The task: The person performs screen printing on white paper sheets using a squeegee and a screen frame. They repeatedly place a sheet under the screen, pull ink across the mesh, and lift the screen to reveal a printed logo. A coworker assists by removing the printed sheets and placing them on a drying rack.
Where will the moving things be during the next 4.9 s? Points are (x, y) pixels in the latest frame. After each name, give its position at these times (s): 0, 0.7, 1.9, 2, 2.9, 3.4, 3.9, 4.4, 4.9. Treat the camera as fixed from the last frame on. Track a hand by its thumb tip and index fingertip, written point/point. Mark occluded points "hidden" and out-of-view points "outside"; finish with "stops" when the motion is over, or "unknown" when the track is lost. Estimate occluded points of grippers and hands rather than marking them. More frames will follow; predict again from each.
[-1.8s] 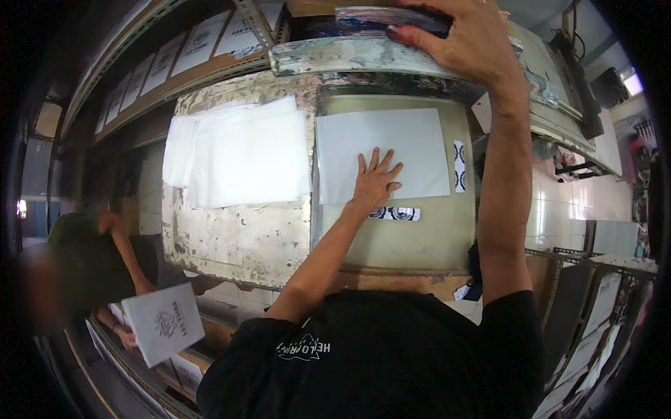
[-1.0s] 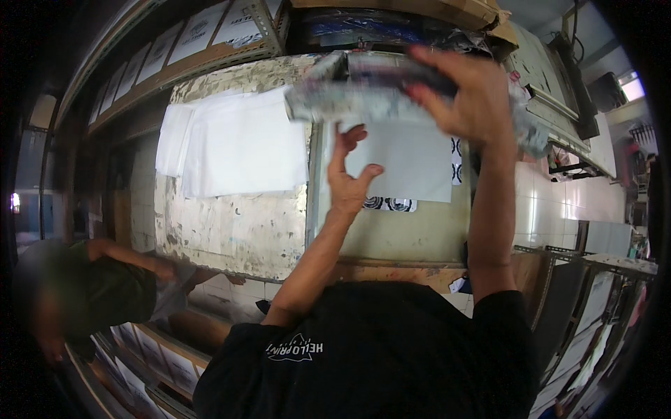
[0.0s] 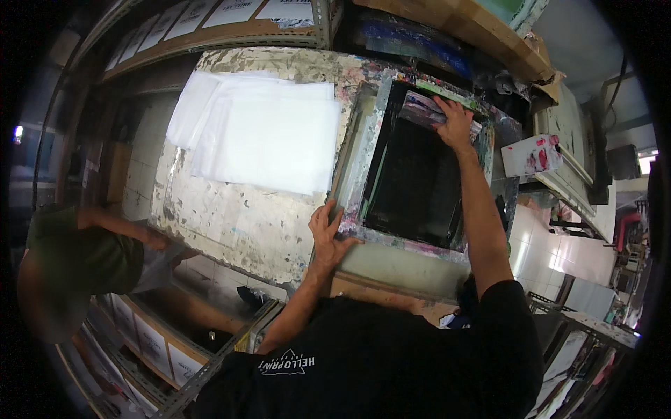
ink-stained screen printing frame: (421, 170) (433, 165) (477, 77) (476, 75) (474, 73) (473, 71) (488, 90) (494, 95) (487, 104)
ink-stained squeegee: (440, 115) (437, 213) (500, 59) (501, 59) (500, 58) (499, 57) (501, 60) (503, 64) (497, 76)
white paper sheet: hidden hidden (316, 193) (284, 198) (150, 300) (150, 300) (150, 300) (150, 300) hidden
white paper sheet: (278, 141) (278, 141) (278, 141) (278, 141) (275, 149) (293, 147) (408, 170) (421, 182) (423, 185)
left hand: (360, 243)/(343, 211) (366, 231)/(339, 200) (236, 199)/(239, 198) (212, 212)/(212, 211) (316, 173)/(312, 168) (327, 164)/(327, 159) (422, 194)/(426, 168) (434, 214)/(441, 191) (434, 217)/(441, 191)
right hand: (435, 124)/(436, 96) (433, 219)/(427, 195) (510, 73)/(518, 45) (508, 73)/(518, 45) (507, 74)/(519, 44) (507, 74)/(517, 46) (506, 75)/(520, 55) (508, 77)/(521, 57) (504, 96)/(516, 72)

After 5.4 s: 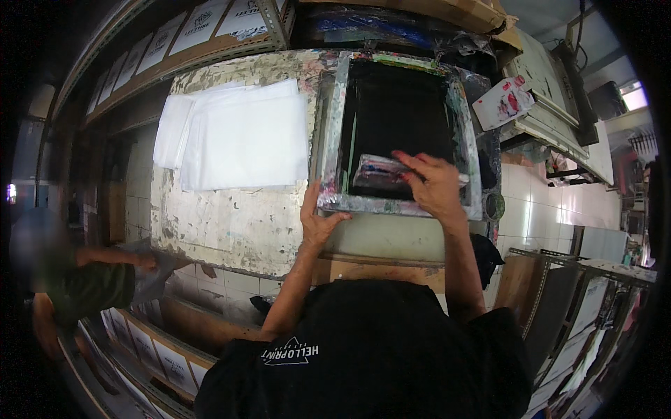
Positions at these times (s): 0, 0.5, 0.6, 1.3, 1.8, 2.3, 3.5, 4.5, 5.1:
ink-stained screen printing frame: (401, 134) (398, 136) (396, 137) (398, 131) (415, 102) (408, 46) (398, 49) (421, 53) (407, 117)
ink-stained squeegee: (407, 175) (404, 122) (404, 97) (411, 130) (431, 101) (430, 23) (429, 26) (427, 28) (421, 139)
white paper sheet: hidden hidden hidden hidden (395, 161) (381, 147) (159, 275) hidden hidden
white paper sheet: (255, 140) (255, 140) (255, 140) (255, 140) (255, 140) (255, 140) (250, 135) (394, 150) hidden
left hand: (351, 215)/(322, 177) (347, 222)/(326, 194) (347, 223)/(326, 194) (348, 219)/(322, 193) (335, 149)/(303, 128) (313, 166)/(314, 171) (277, 151)/(276, 152) (407, 191)/(408, 170) (358, 181)/(308, 140)
right hand: (401, 178)/(399, 153) (402, 134)/(395, 103) (403, 109)/(396, 81) (409, 135)/(397, 118) (427, 122)/(432, 78) (441, 37)/(439, 5) (443, 41)/(442, 10) (439, 41)/(442, 13) (424, 154)/(424, 120)

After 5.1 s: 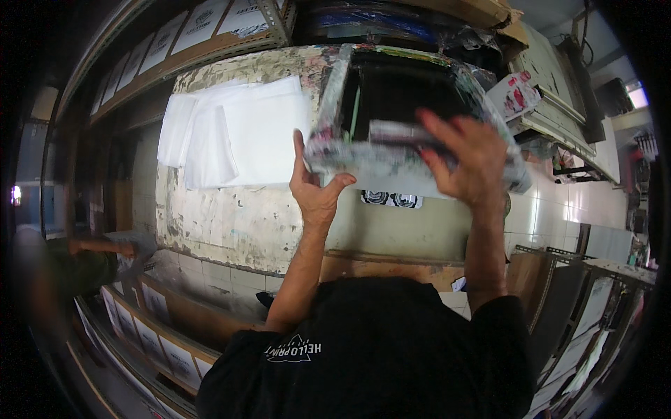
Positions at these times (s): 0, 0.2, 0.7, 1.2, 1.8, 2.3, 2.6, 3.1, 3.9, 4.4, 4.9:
ink-stained screen printing frame: (407, 113) (400, 129) (397, 133) (403, 132) (405, 115) (419, 44) (410, 39) (393, 45) (393, 33) (409, 40) (415, 46)
ink-stained squeegee: (421, 136) (412, 175) (405, 126) (408, 90) (419, 159) (426, 16) (424, 11) (428, 19) (429, 12) (422, 12) (423, 17)
white paper sheet: hidden hidden hidden hidden hidden (404, 147) (373, 141) (229, 203) (135, 290) (135, 290) hidden
white paper sheet: (262, 136) (262, 136) (262, 136) (262, 136) (262, 136) (262, 136) (262, 136) (262, 136) (276, 132) (380, 134) (392, 148)
left hand: (359, 180)/(308, 139) (353, 215)/(323, 178) (349, 220)/(328, 194) (353, 218)/(328, 191) (342, 180)/(306, 157) (347, 173)/(337, 174) (299, 168)/(300, 170) (204, 217)/(193, 223) (311, 150)/(310, 146) (411, 167)/(414, 145) (425, 186)/(429, 165)
right hand: (424, 151)/(423, 117) (407, 181)/(402, 158) (404, 139)/(396, 109) (407, 93)/(395, 78) (414, 184)/(412, 145) (435, 35)/(438, 2) (433, 31)/outside (446, 35)/outside (445, 29)/outside (429, 31)/outside (430, 35)/outside

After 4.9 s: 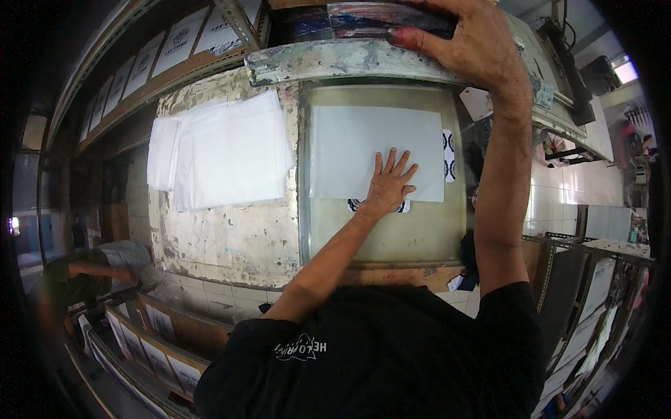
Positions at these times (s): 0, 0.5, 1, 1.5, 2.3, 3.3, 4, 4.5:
ink-stained screen printing frame: (383, 52) (387, 65) (383, 135) (382, 138) (382, 134) (380, 41) (370, 49) (366, 44)
ink-stained squeegee: (388, 21) (393, 37) (394, 184) (391, 113) (400, 191) (393, 9) (403, 13) (400, 16)
white paper sheet: (377, 153) (379, 154) hidden hidden hidden (372, 150) (225, 226) (225, 226)
left hand: (414, 188)/(416, 166) (413, 190)/(412, 159) (342, 222)/(313, 193) (342, 228)/(318, 204) (335, 219)/(308, 199) (305, 175)/(306, 177) (222, 208)/(209, 209) (272, 183)/(265, 182)
right hand: (396, 40)/outside (404, 63)/(404, 20) (391, 191)/(380, 165) (392, 127)/(382, 97) (400, 191)/(385, 175) (404, 25)/outside (422, 29)/outside (418, 31)/outside

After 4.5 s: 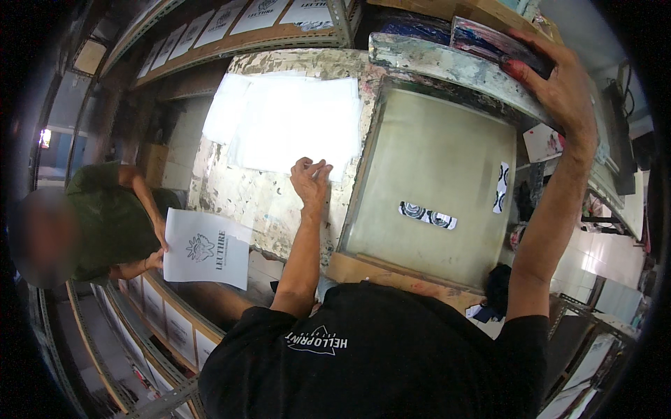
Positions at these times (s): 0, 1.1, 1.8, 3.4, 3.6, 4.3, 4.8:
ink-stained screen printing frame: (463, 63) (486, 75) (478, 116) (446, 150) (452, 144) (481, 59) (462, 56)
ink-stained squeegee: (498, 47) (494, 50) (484, 100) (453, 171) (459, 207) (495, 35) (497, 40)
white paper sheet: (302, 128) (436, 160) (438, 176) hidden hidden (452, 166) (324, 170)
left hand: (329, 167)/(322, 164) (460, 198)/(466, 178) (445, 197)/(431, 155) (393, 228)/(367, 192) (398, 212)/(363, 178) (389, 177)/(383, 175) (259, 194)/(261, 193)
right hand: (511, 65)/(512, 33) (500, 66)/(510, 41) (492, 122)/(496, 82) (454, 172)/(443, 156) (449, 216)/(448, 188) (500, 53)/(508, 26) (515, 57)/(512, 26)

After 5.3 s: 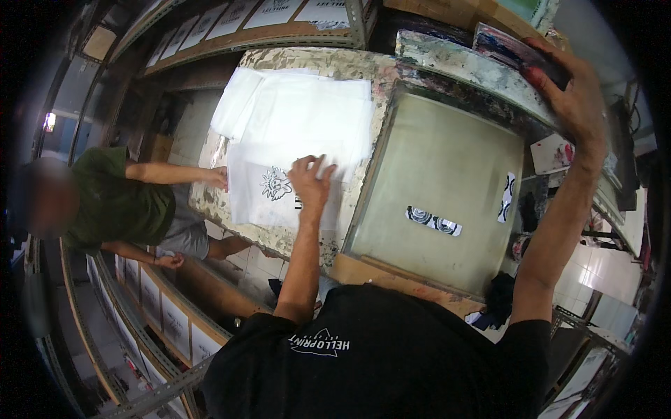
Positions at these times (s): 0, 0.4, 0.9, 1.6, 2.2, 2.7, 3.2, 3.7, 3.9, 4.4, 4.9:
ink-stained screen printing frame: (482, 65) (482, 67) (482, 68) (488, 75) (504, 83) (499, 91) (460, 158) (457, 160) (455, 163) (456, 155) (492, 133)
ink-stained squeegee: (516, 52) (518, 56) (517, 57) (507, 55) (513, 57) (509, 67) (458, 204) (468, 139) (473, 114) (465, 177) (495, 123)
white paper sheet: (310, 117) (310, 117) (315, 120) (429, 153) (457, 173) (459, 174) hidden hidden hidden hidden (449, 192)
left hand: (329, 167)/(320, 158) (346, 164)/(341, 156) (341, 160)/(335, 158) (428, 188)/(433, 169) (457, 217)/(467, 201) (460, 216)/(469, 192) (393, 226)/(376, 188) (388, 232)/(377, 202) (390, 232)/(378, 202) (396, 224)/(379, 195) (411, 150)/(389, 117)
right hand: (528, 71)/(530, 42) (525, 72)/(529, 44) (522, 73)/(528, 45) (524, 74)/(534, 49) (522, 72)/(530, 50) (518, 85)/(525, 56) (452, 207)/(453, 184) (463, 153)/(463, 121) (470, 123)/(467, 96) (463, 180)/(456, 161) (480, 140)/(495, 105)

